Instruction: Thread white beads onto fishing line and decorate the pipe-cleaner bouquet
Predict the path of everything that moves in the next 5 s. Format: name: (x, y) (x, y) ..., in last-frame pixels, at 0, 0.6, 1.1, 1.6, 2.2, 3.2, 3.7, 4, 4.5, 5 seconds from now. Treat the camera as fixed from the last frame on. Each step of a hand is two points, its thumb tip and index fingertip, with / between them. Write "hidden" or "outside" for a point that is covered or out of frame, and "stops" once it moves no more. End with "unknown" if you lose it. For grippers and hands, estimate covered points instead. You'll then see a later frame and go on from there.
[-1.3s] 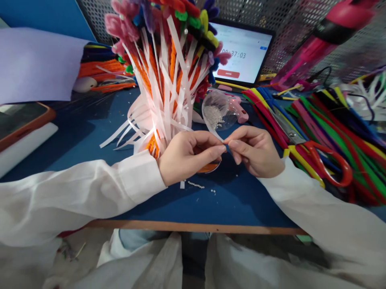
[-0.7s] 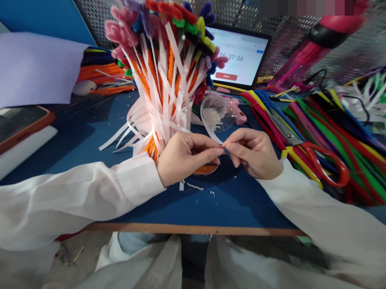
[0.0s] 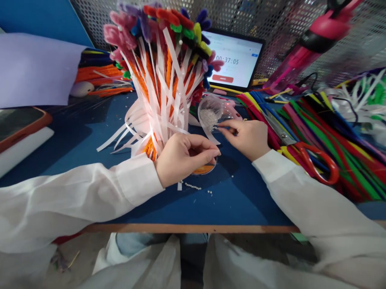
small white bead: hidden hidden hidden (226, 139) (226, 142) (222, 147) (223, 149) (222, 149) (219, 149) hidden
left hand: (220, 153)/(218, 156) (221, 155)/(218, 157) (221, 154)/(218, 156) (222, 157)/(217, 156) (222, 158)/(218, 157) (225, 162)/(218, 163) (227, 159)/(218, 164) stops
right hand: (220, 128)/(219, 126) (222, 128)/(219, 127) (221, 125)/(220, 127) (223, 135)/(222, 141) (222, 139)/(224, 147) (221, 145)/(218, 149) (220, 147)/(217, 151) stops

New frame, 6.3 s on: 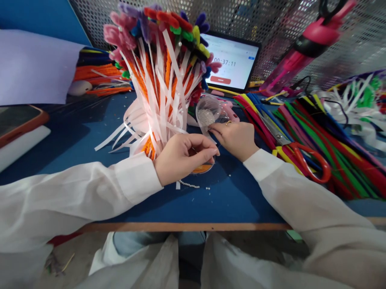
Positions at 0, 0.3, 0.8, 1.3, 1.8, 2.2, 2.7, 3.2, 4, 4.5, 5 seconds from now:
small white bead: hidden hidden (220, 130) (224, 138) (224, 139) stops
left hand: (219, 151)/(217, 156) (219, 153)/(217, 156) (218, 149)/(216, 155) (221, 155)/(217, 156) (223, 158)/(217, 157) (224, 156)/(217, 158) (227, 158)/(217, 158) stops
right hand: (212, 128)/(211, 128) (217, 130)/(214, 132) (220, 128)/(217, 131) (221, 136)/(220, 142) (221, 137)/(219, 142) (223, 134)/(223, 144) (223, 138)/(222, 146) (222, 139)/(219, 145) (222, 137)/(220, 146) (221, 137)/(220, 147) (222, 136)/(222, 149)

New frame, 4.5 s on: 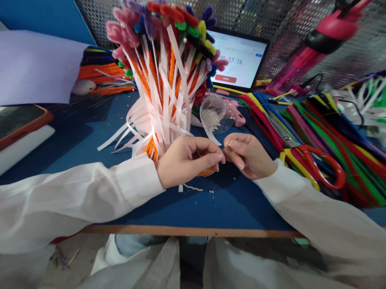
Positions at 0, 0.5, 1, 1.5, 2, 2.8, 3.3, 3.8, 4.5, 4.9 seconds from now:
small white bead: (229, 144) (230, 144) (232, 144) (232, 147) (231, 149) (229, 151) stops
left hand: (233, 163)/(222, 162) (234, 162)/(223, 162) (235, 163)/(223, 163) (235, 162)/(221, 166) (227, 161)/(223, 167) (226, 163)/(223, 171) stops
right hand: (226, 139)/(225, 149) (227, 138)/(227, 151) (232, 139)/(229, 151) (232, 143)/(229, 149) (228, 149)/(230, 150) (226, 153)/(229, 152) stops

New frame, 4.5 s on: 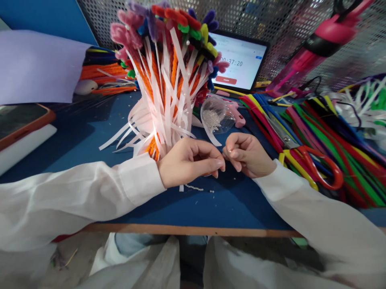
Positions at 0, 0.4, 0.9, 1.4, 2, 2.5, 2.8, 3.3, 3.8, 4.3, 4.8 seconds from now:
clear fishing line: (224, 164) (224, 163) (223, 161) (223, 159) (225, 157) (223, 155) (223, 155) (224, 153) (224, 154) (224, 157) (224, 158)
left hand: (225, 163)/(223, 172) (227, 163)/(223, 170) (228, 162)/(222, 168) (233, 165)/(223, 165) (236, 162)/(224, 164) (236, 162)/(223, 162) (233, 163)/(223, 161) (228, 156)/(226, 157) (233, 163)/(223, 160) stops
right hand: (227, 154)/(229, 151) (227, 155)/(229, 153) (227, 156)/(229, 154) (226, 157)/(228, 153) (226, 155)/(225, 154) (224, 151)/(224, 152) (223, 151)/(224, 154) (226, 147)/(227, 151) (225, 147)/(226, 150) (221, 129)/(220, 127) (221, 128)/(220, 127)

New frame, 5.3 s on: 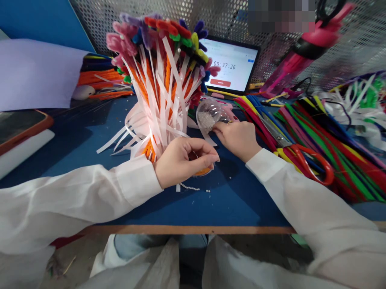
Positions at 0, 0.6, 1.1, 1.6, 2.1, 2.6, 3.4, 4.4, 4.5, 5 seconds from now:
small white bead: hidden (227, 138) (225, 143) (223, 149) (223, 149) (222, 151) hidden hidden hidden hidden
left hand: (227, 162)/(216, 161) (221, 155)/(214, 158) (227, 160)/(217, 160) (227, 163)/(216, 166) (228, 161)/(217, 167) (228, 161)/(216, 166) (226, 159)/(217, 159) (219, 157)/(221, 157) (220, 156)/(221, 156) (223, 160)/(215, 159)
right hand: (217, 128)/(216, 129) (223, 137)/(224, 140) (221, 141)/(225, 145) (219, 148)/(222, 150) (219, 149)/(222, 151) (218, 151)/(220, 153) (217, 155)/(217, 152) (219, 147)/(221, 150) (219, 148)/(222, 151) (223, 134)/(217, 138)

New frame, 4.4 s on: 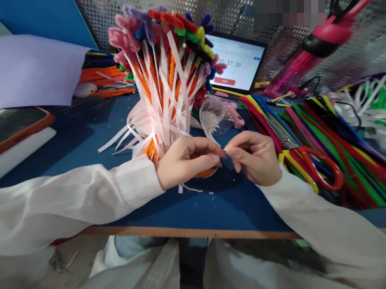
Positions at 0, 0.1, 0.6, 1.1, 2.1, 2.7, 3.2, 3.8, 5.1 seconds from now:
small white bead: hidden hidden hidden hidden hidden hidden (232, 141) (230, 146) (231, 150)
left hand: (224, 158)/(226, 158) (226, 158)/(226, 157) (228, 161)/(219, 161) (230, 163)/(219, 161) (230, 165)/(219, 163) (231, 163)/(220, 163) (228, 161)/(218, 160) (234, 162)/(218, 162) (231, 165)/(219, 163)
right hand: (224, 148)/(226, 151) (224, 150)/(227, 152) (228, 134)/(222, 138) (218, 130)/(218, 129) (214, 133)/(210, 133) (216, 131)/(213, 132) (230, 138)/(223, 143) (229, 145)/(226, 147) (228, 150)/(227, 152)

